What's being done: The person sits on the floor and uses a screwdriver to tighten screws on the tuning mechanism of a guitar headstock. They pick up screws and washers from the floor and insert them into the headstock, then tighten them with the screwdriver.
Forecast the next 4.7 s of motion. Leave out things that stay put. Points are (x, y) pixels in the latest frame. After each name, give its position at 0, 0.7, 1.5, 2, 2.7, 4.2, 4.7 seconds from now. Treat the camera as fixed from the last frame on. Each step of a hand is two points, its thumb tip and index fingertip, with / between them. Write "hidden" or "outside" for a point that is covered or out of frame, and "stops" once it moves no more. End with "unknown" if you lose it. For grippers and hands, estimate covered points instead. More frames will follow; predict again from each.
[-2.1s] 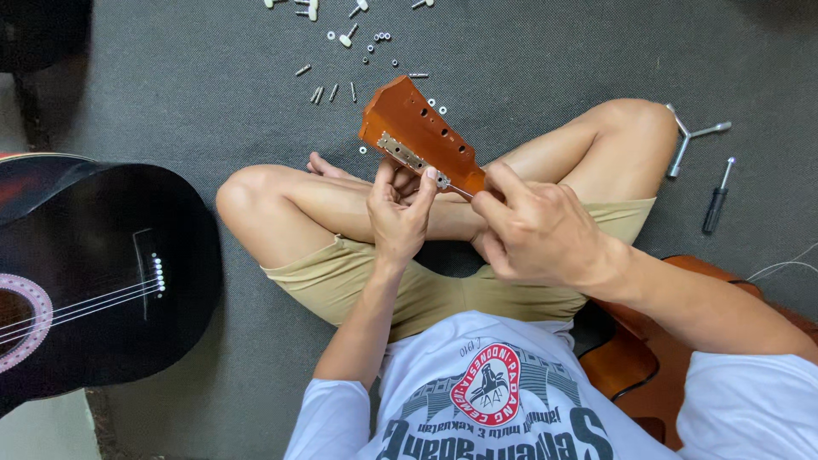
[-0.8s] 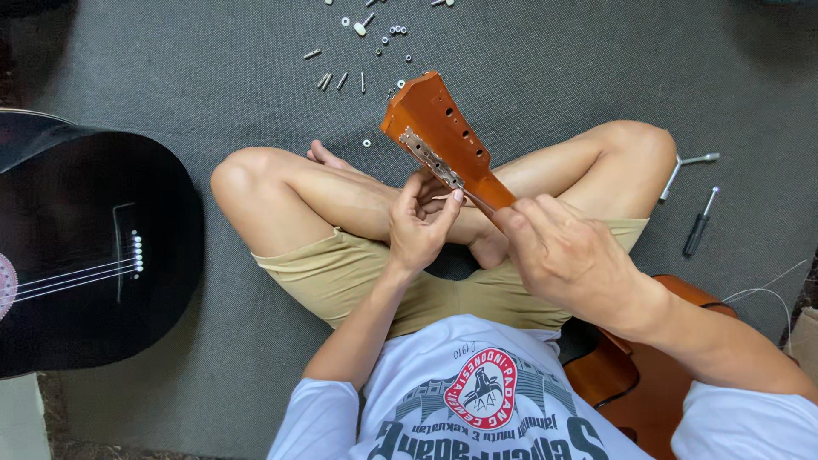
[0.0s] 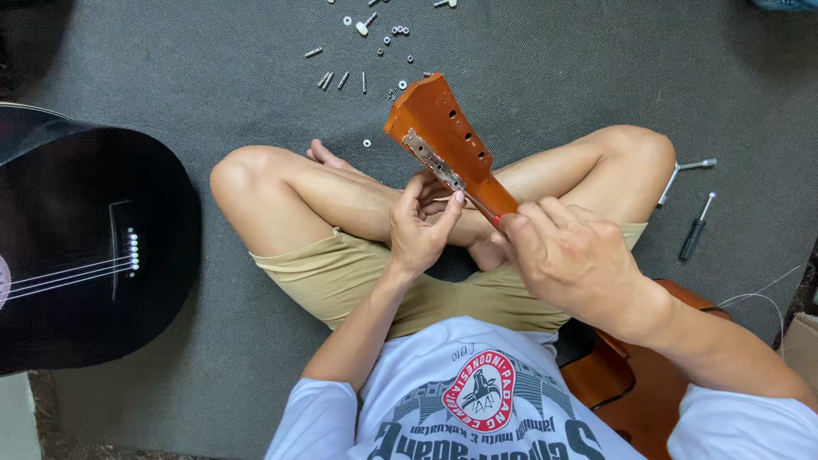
small red-handled screwdriver: (495, 218) (497, 218) (499, 218) (501, 215) (492, 212) (491, 209) (477, 203)
right hand: (507, 232)/(517, 232) (508, 235)/(517, 231) (503, 231)/(517, 223) (521, 226)/(514, 213) (508, 228)/(517, 224) (502, 237)/(505, 220) (513, 227)/(485, 204)

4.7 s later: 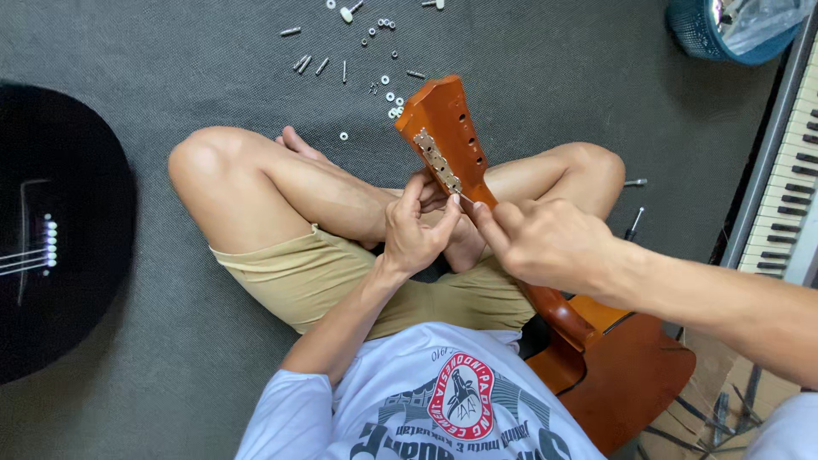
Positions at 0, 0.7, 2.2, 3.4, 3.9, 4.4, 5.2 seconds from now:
right hand: (512, 232)/(487, 208) (512, 236)/(488, 211) (510, 242)/(507, 234) (505, 217)/(495, 206) (511, 240)/(499, 228) (494, 218)/(489, 213) (499, 233)/(485, 206)

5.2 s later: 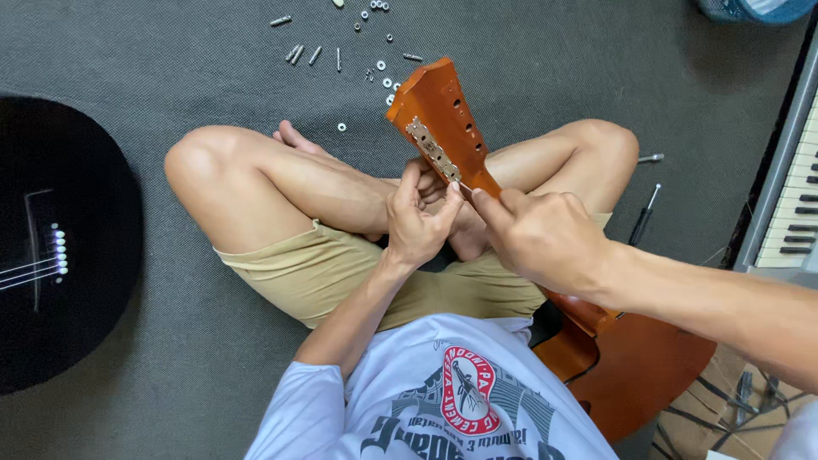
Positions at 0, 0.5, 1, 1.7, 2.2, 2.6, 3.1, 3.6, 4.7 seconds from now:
small red-handled screwdriver: (476, 193) (484, 198) (482, 192) (477, 196) (485, 197) (478, 195) (477, 194) (478, 193) (524, 87)
right hand: (497, 225)/(483, 198) (518, 233)/(496, 214) (500, 217)/(498, 211) (498, 221)/(488, 204) (518, 231)/(504, 217) (500, 224)/(484, 198) (511, 231)/(485, 198) (493, 226)/(487, 215) (525, 86)/(517, 74)

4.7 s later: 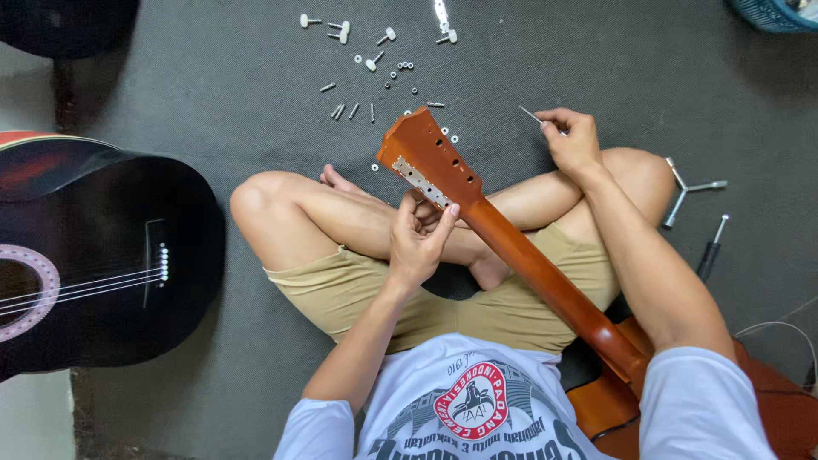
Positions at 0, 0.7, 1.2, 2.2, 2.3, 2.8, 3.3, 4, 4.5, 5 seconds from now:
small red-handled screwdriver: (543, 124) (559, 106) (559, 102) (560, 104) (560, 103) (537, 144) (453, 254) stops
left hand: (454, 210)/(443, 197) (360, 97)/(364, 102) (392, 127)/(387, 125) (392, 122)/(388, 120) (388, 121)/(383, 119) (339, 159)/(326, 151) (399, 247)/(394, 226) (409, 254)/(401, 231) stops
right hand: (544, 123)/(535, 112) (561, 105)/(553, 116) (558, 102)/(551, 108) (559, 103)/(552, 108) (559, 102)/(552, 107) (543, 152)/(532, 133) (468, 264)/(450, 260) (481, 269)/(457, 263) stops

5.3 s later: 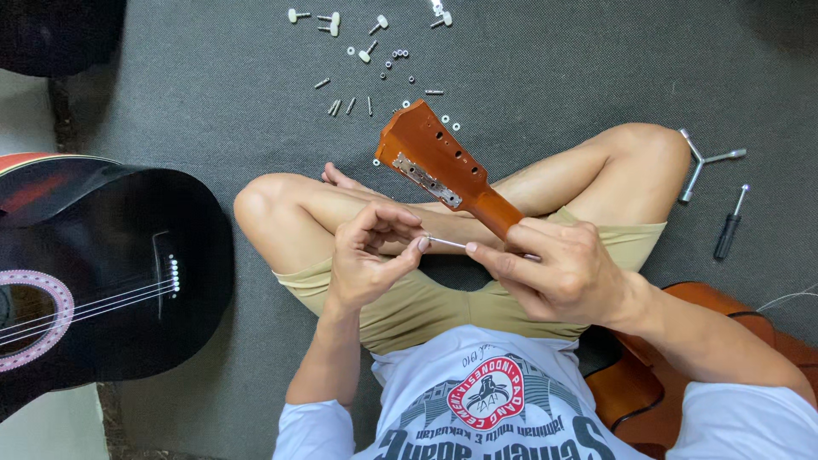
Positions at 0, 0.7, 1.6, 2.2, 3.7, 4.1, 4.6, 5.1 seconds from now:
small red-handled screwdriver: (469, 248) (472, 227) (451, 198) (441, 193) (440, 199) (438, 195) (439, 199) (443, 201)
tiny metal screw: (426, 238) (433, 204) (426, 181) (416, 181) stops
left hand: (426, 241)/(415, 218) (430, 207)/(432, 213) (426, 186)/(437, 221) (412, 188)/(423, 217) (416, 185)/(412, 183) stops
right hand: (497, 257)/(472, 254) (492, 247)/(465, 231) (481, 222)/(455, 204) (468, 216)/(451, 202) (471, 207)/(478, 214) (465, 234)/(470, 215) (461, 222)/(468, 215) (463, 220)/(470, 217)

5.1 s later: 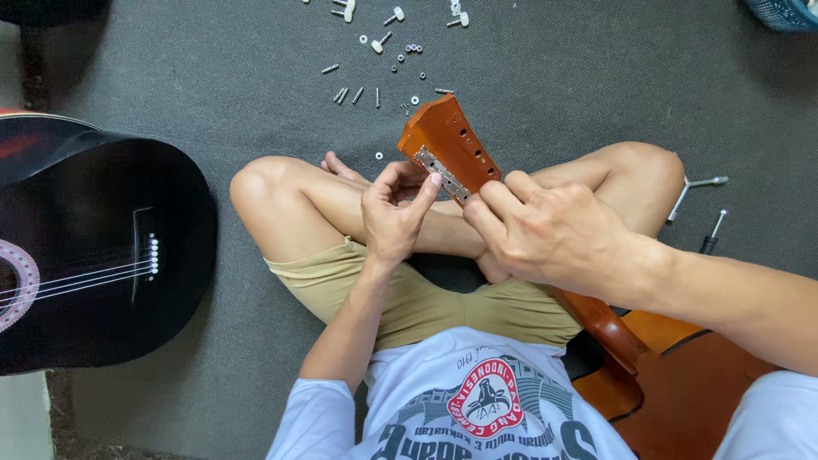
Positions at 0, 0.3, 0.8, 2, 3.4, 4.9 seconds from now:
right hand: (488, 218)/(495, 215) (494, 228)/(498, 220) (500, 208)/(491, 196) (502, 221)/(501, 209) (470, 209)/(494, 197) (498, 227)/(471, 192)

